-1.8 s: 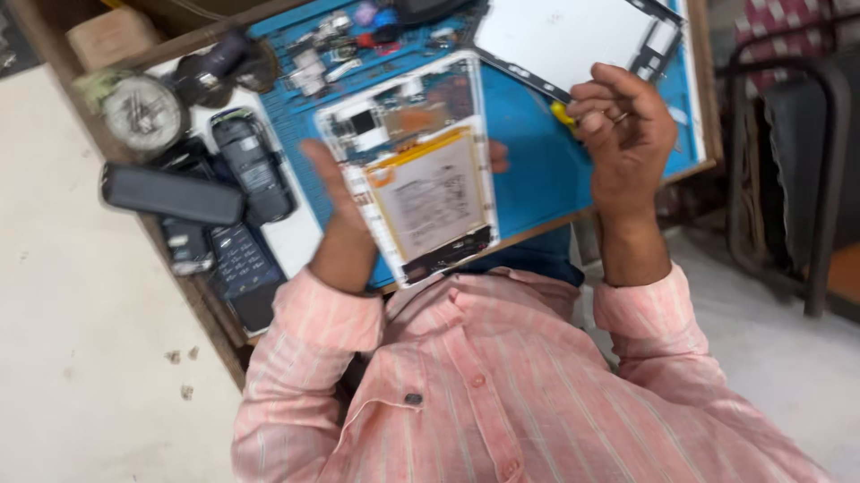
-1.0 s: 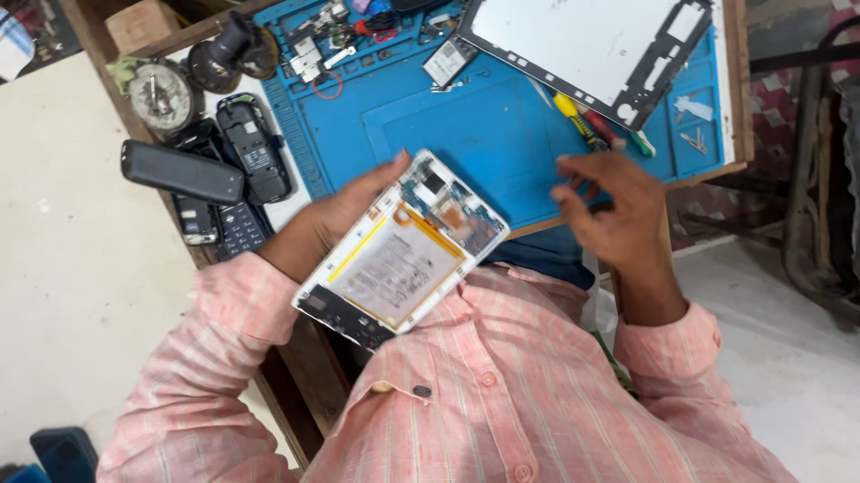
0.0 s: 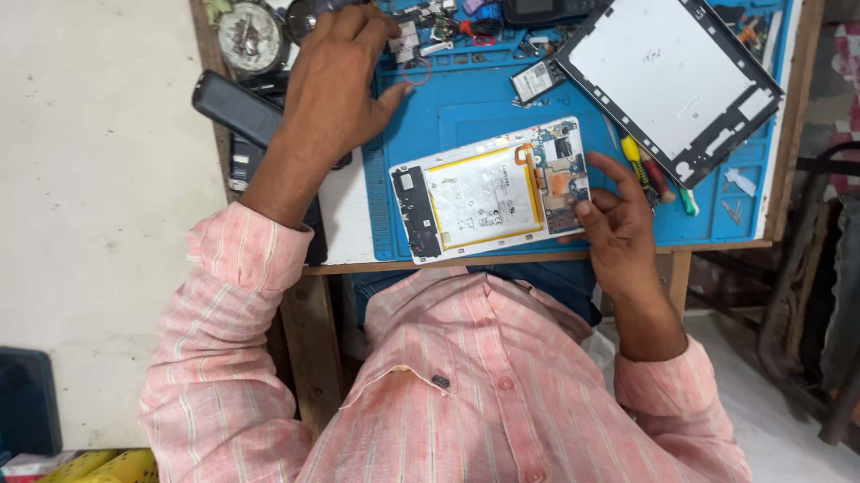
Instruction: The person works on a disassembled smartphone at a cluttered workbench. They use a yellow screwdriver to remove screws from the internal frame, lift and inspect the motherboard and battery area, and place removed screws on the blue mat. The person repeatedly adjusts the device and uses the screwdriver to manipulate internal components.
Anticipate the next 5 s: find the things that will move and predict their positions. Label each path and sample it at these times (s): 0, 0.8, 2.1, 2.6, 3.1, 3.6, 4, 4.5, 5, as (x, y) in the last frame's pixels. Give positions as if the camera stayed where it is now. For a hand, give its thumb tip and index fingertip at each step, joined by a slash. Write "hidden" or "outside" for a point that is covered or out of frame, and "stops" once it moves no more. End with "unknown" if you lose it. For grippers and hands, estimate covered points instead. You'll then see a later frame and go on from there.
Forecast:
yellow and black screwdriver: (636, 161) (627, 165) (637, 192) (671, 179) (605, 177) (620, 163) (596, 163) (606, 159) (584, 154)
dark motherboard cover plate: hidden hidden hidden hidden (570, 174) (564, 164) (558, 153) stops
left hand: (405, 90)/(393, 35) (511, 260)/(522, 159) (422, 78)/(410, 14) (387, 61)/(416, 28) (543, 196)/(578, 179) (513, 163)/(548, 142) (518, 162)/(536, 134) stops
right hand: (578, 203)/(590, 161) (615, 185)/(634, 166) (640, 198)/(643, 181) (687, 186)/(663, 177) (586, 186)/(575, 170) (580, 172)/(592, 144) (572, 171)/(579, 136) (576, 168)/(584, 137) (565, 166)/(579, 137)

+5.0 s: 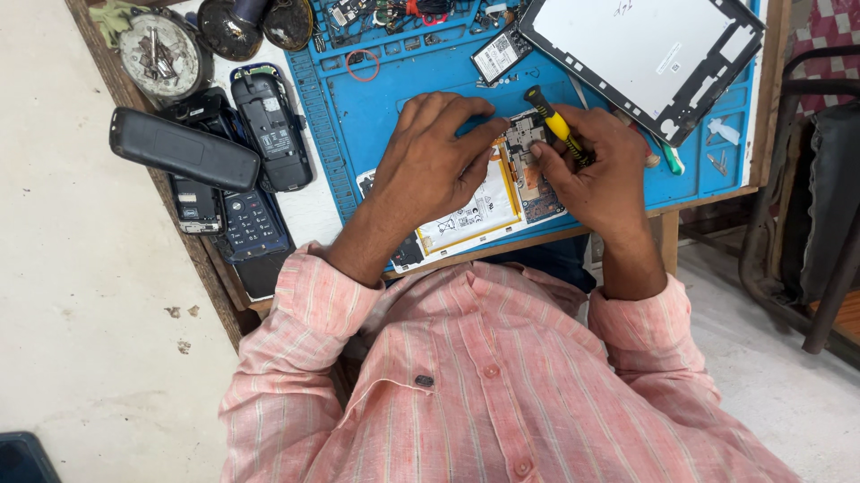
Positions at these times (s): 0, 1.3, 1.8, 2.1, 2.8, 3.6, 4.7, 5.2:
left hand: (485, 156)/(502, 125) (485, 156)/(499, 128) (487, 159)/(500, 129) (484, 160)/(498, 129) (485, 156)/(507, 125) (479, 158)/(497, 123) (480, 156)/(498, 121) (505, 189)/(509, 144)
right hand: (537, 146)/(549, 112) (533, 153)/(552, 115) (535, 152)/(554, 118) (539, 158)/(559, 124) (540, 155)/(553, 115) (532, 152)/(542, 118) (529, 153)/(542, 113) (557, 142)/(569, 120)

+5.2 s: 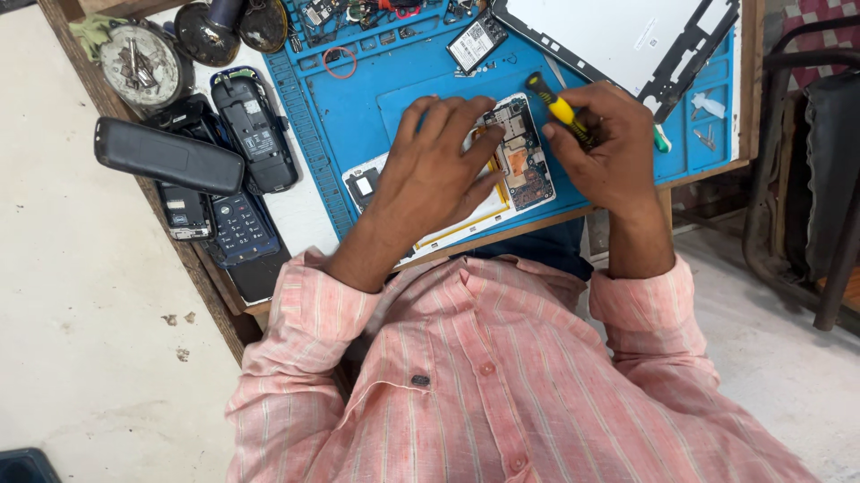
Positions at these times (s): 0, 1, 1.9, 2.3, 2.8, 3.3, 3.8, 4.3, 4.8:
opened white phone with exposed battery: (450, 178) (447, 178) (440, 180) (446, 173) (442, 178) (448, 168) (441, 163) (448, 167) (448, 167)
yellow and black screwdriver: (563, 113) (518, 142) (551, 118) (518, 129) (534, 125) (580, 97) (655, 71) (596, 3) (594, 14)
small battery with white label: (474, 44) (474, 44) (474, 44) (474, 44) (474, 44) (474, 44) (474, 44) (474, 44) (467, 26)
left hand: (496, 177)/(496, 131) (505, 240)/(489, 140) (499, 242)/(481, 130) (508, 240)/(485, 126) (504, 237)/(487, 126) (509, 235)/(492, 113) (503, 213)/(487, 104) (480, 153)/(455, 62) (480, 68)/outside
right hand: (547, 126)/(556, 103) (507, 155)/(505, 109) (537, 130)/(537, 102) (513, 144)/(502, 105) (524, 137)/(516, 98) (567, 116)/(574, 79) (616, 88)/(643, 52) (565, 20)/outside (564, 20)/outside

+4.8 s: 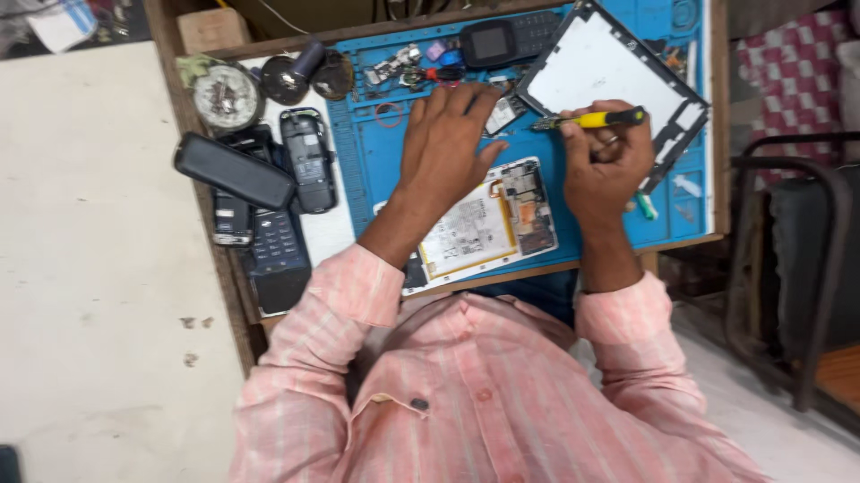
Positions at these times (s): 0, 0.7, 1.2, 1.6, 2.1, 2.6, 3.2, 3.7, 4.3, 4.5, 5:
yellow and black screwdriver: (591, 121) (583, 123) (558, 114) (532, 98) (568, 99) (555, 109) (559, 108) (556, 108) (549, 110) (550, 109) (565, 112)
small battery with white label: (503, 114) (488, 101) (441, 93) (423, 106) (413, 109) (402, 113) stops
left hand: (501, 148)/(498, 93) (485, 127)/(479, 92) (433, 105)/(428, 86) (413, 111)/(408, 93) (472, 132)/(462, 106) (478, 129)/(470, 121) (478, 139)/(469, 132) (476, 145)/(464, 137) (473, 141)/(468, 136) stops
right hand: (569, 122)/(597, 106) (563, 124)/(590, 110) (536, 116)/(560, 99) (512, 103)/(532, 82) (542, 100)/(572, 79) (531, 113)/(561, 92) (537, 112)/(561, 89) (534, 113)/(556, 90) (528, 116)/(552, 92) (530, 116)/(555, 93) (542, 114)/(573, 96)

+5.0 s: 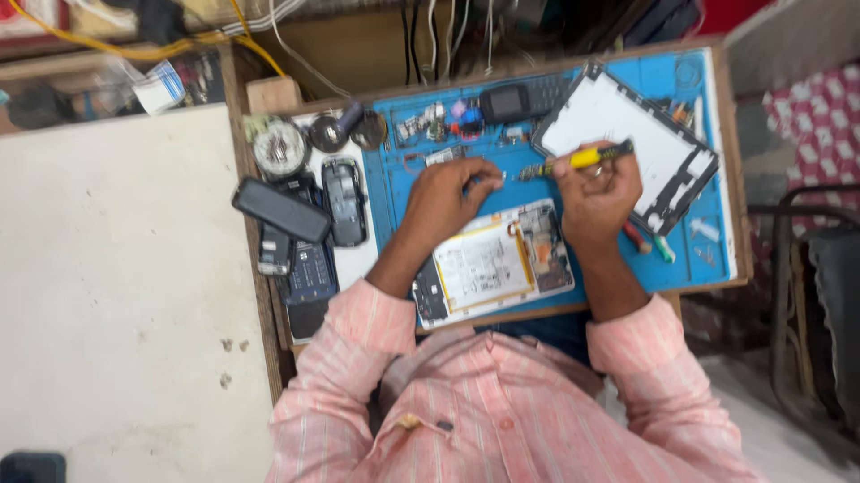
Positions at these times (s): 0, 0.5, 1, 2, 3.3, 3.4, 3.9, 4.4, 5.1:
yellow and black screwdriver: (580, 160) (582, 159) (556, 171) (589, 167) (578, 183) (577, 187) (568, 190) (574, 190) (578, 182)
left hand: (501, 186)/(497, 177) (493, 201)/(489, 187) (464, 173)/(465, 163) (519, 196)/(513, 187) (507, 197)/(499, 193) (505, 198)/(498, 194) (505, 200)/(492, 195) (511, 197)/(500, 190) (515, 200)/(508, 189)
right hand: (560, 162)/(586, 147) (562, 160)/(585, 144) (540, 174)/(559, 156) (578, 171)/(599, 155) (559, 183)/(584, 173) (556, 184)/(582, 172) (550, 185)/(573, 175) (555, 187)/(578, 176) (560, 182)/(585, 169)

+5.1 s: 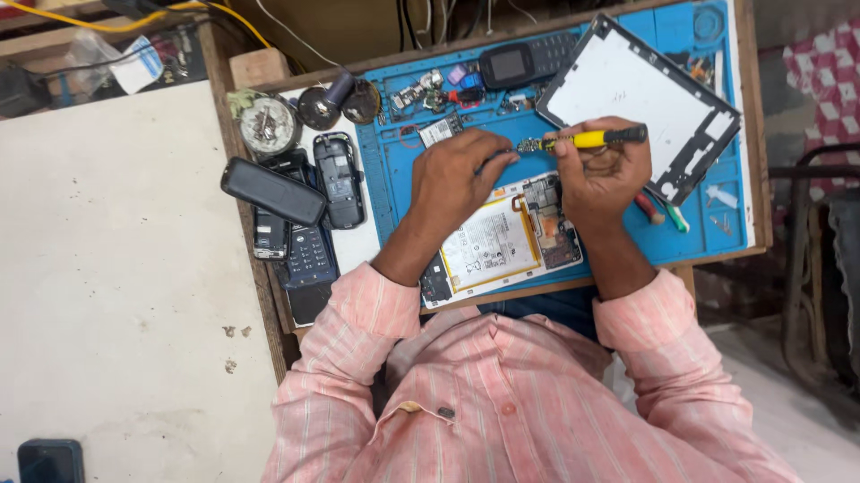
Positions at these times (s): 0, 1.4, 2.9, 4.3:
yellow and black screwdriver: (585, 140) (669, 181) (664, 190) (590, 156)
left hand: (516, 162)/(508, 150) (553, 279)/(562, 183) (566, 262)/(575, 205) (543, 273)/(534, 182)
right hand: (564, 140)/(593, 125) (643, 184)/(740, 166) (636, 200)/(734, 172) (570, 163)/(638, 138)

